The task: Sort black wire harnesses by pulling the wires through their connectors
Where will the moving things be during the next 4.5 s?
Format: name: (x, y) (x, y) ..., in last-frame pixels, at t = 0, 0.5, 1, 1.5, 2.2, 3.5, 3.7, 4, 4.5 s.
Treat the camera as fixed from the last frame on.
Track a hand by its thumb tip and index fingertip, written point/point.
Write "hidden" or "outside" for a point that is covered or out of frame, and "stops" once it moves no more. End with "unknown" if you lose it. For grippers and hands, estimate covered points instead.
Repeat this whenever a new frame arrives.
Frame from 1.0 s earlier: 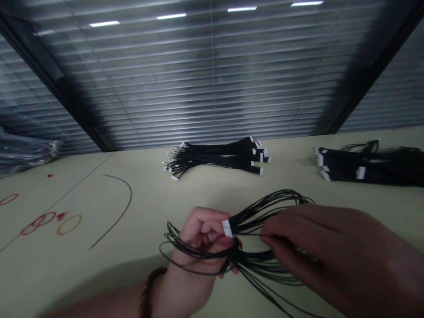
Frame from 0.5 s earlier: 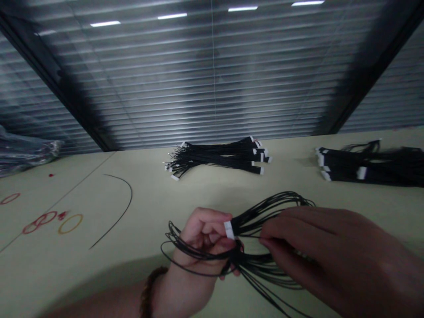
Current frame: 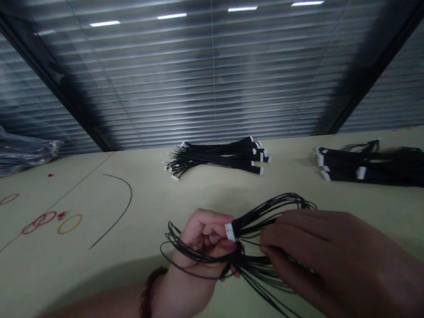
black wire harness with white connectors: (244, 246) (243, 250) (240, 245) (244, 233) (241, 230) (251, 233) (252, 233) (242, 243) (243, 245)
left hand: (232, 238)/(229, 222) (238, 250)/(234, 232) (242, 242)/(234, 227) (231, 220)/(221, 212) (236, 229)/(227, 216) (235, 229)/(224, 214) (235, 229)/(223, 214) (237, 242)/(231, 223) (235, 243)/(231, 224)
right hand: (273, 243)/(261, 250) (274, 240)/(258, 252) (257, 242)/(258, 259) (288, 261)/(281, 272) (250, 261)/(242, 271) unknown

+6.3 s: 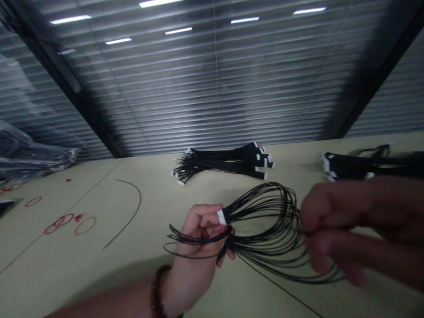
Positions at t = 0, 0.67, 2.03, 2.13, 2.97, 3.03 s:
black wire harness with white connectors: (253, 231) (246, 244) (251, 235) (247, 239) (245, 249) (245, 250)
left hand: (230, 227)/(220, 211) (235, 244)/(230, 226) (231, 230)/(224, 216) (232, 234)/(226, 219) (236, 243)/(234, 230) (237, 246)/(236, 233)
right hand: (297, 237)/(293, 232) (287, 249)/(263, 252) unknown

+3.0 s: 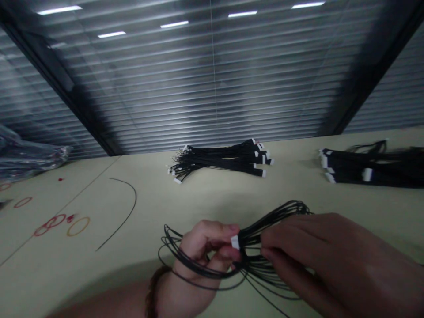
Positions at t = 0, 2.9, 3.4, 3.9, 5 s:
right hand: (280, 250)/(263, 255) (304, 174)/(298, 164) unknown

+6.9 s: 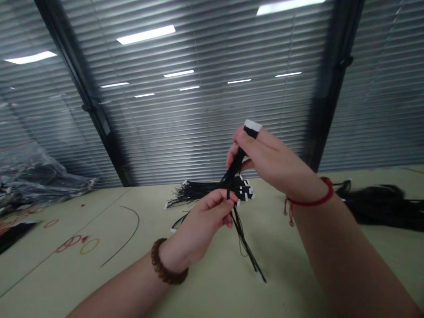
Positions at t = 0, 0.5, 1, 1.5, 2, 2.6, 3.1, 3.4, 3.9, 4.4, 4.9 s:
black wire harness with white connectors: (231, 184) (222, 190) (219, 188) (218, 182) (218, 182) (220, 184) (218, 183) (215, 182) (223, 177) (229, 181) (227, 185)
left hand: (238, 202)/(239, 203) (225, 193)/(227, 195) (218, 189)/(221, 189) (222, 189)/(224, 181) (211, 185)/(208, 167) (214, 186)/(213, 163) (213, 185)/(200, 157) (211, 184)/(197, 153) (209, 189)/(221, 164) (190, 189)/(194, 204) (206, 180)/(210, 183)
right hand: (232, 132)/(233, 147) (222, 186)/(217, 176) (224, 183)/(221, 188) (219, 172)/(220, 173) (222, 155)/(222, 161) (227, 162)/(216, 159) (225, 157)/(208, 152) (225, 158)/(208, 150) (227, 147)/(232, 157) (243, 155)/(261, 166) (233, 148)/(243, 164)

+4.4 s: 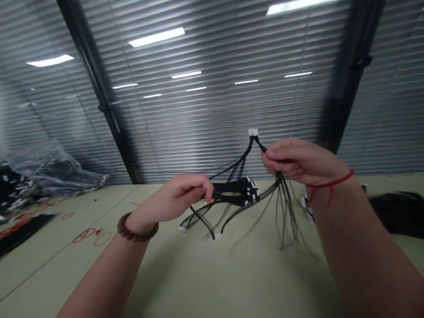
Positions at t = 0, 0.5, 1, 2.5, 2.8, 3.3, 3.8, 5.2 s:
black wire harness with white connectors: (246, 181) (245, 185) (241, 193) (236, 217) (234, 217) (213, 209) (209, 207) (201, 209)
left hand: (206, 188)/(211, 202) (224, 179)/(227, 182) (231, 181)/(228, 155) (238, 191)/(228, 186) (230, 184)/(225, 191) (217, 169)/(208, 173) (215, 168)/(209, 173) (199, 162)/(196, 169)
right hand: (261, 156)/(280, 168) (252, 149)/(262, 165) (233, 166)/(244, 181) (221, 192)/(234, 199) (225, 195)/(229, 201) (228, 187)/(225, 190) (221, 183)/(219, 192) (201, 203)/(206, 206)

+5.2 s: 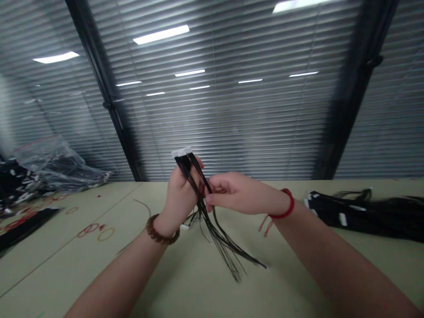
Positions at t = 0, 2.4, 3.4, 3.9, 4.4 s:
black wire harness with white connectors: (207, 208) (182, 207) (189, 198) (185, 176) (177, 176)
left hand: (205, 161)/(202, 167) (168, 150)/(164, 164) (190, 156)/(190, 160) (157, 145)/(168, 152) (154, 140)/(155, 149)
right hand: (207, 201)/(211, 205) (260, 154)/(261, 148) (245, 141)/(250, 143) (261, 139)/(259, 131) (290, 118)/(280, 122)

